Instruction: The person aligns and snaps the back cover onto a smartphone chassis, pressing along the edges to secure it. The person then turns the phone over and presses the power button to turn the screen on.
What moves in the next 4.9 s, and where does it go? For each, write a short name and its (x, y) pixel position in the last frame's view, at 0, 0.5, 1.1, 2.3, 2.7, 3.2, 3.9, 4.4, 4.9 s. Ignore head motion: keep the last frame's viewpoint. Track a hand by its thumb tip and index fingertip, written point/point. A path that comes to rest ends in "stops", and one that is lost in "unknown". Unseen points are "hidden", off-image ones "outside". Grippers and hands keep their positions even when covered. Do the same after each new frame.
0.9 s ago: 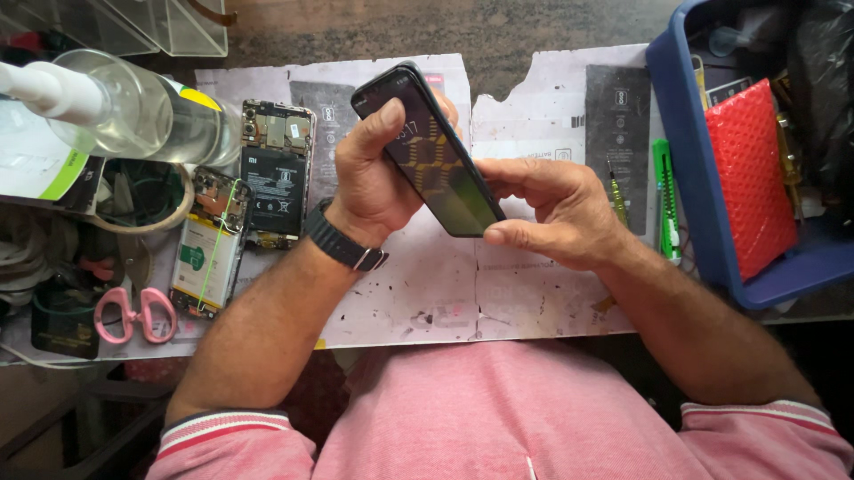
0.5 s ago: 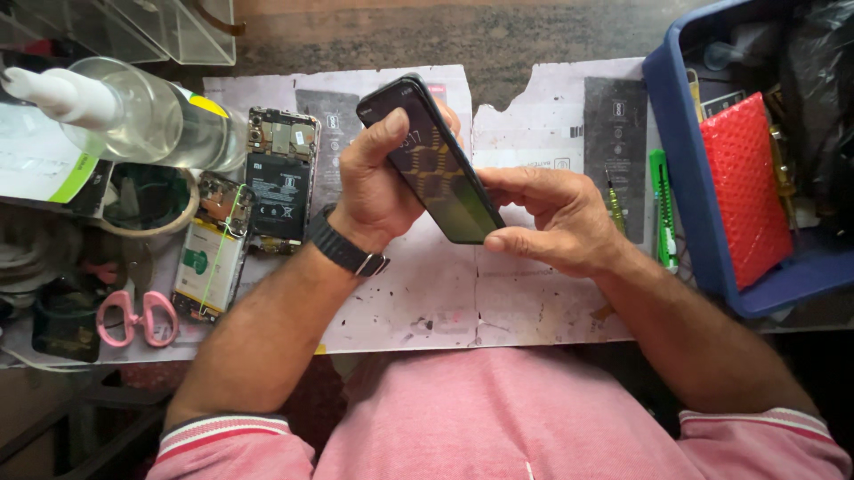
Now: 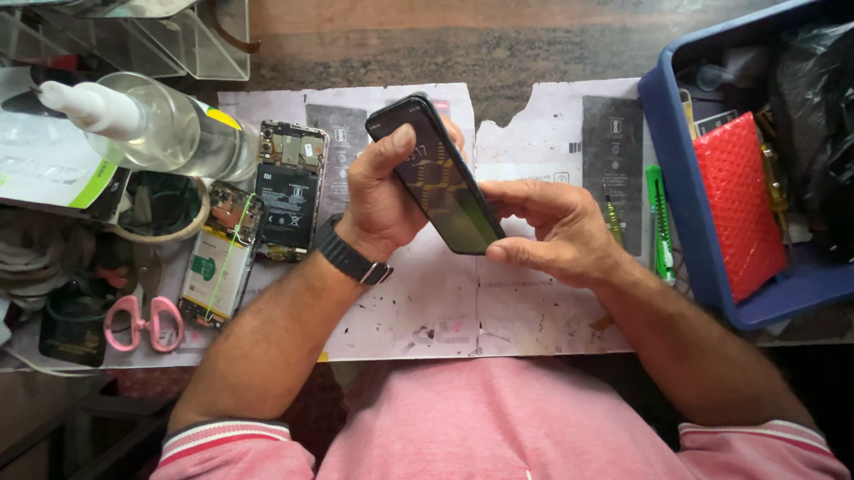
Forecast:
black smartphone: (435, 173) (445, 160) (465, 167) (505, 208) (508, 210) (506, 212) (519, 205) (526, 190) (525, 187)
left hand: (399, 129)/(444, 128) (364, 103)/(457, 82) (433, 151)/(450, 79) (513, 244)/(493, 122) (518, 237)/(497, 121) (517, 234)/(494, 124) (502, 206)/(502, 123) (523, 248)/(513, 120) (521, 241)/(528, 130)
right hand: (495, 254)/(477, 189) (509, 205)/(483, 151) (495, 235)/(493, 136) (504, 241)/(512, 151) (510, 246)/(516, 153) (511, 245)/(518, 155) (525, 221)/(538, 136) (539, 199)/(557, 113) (533, 186)/(558, 103)

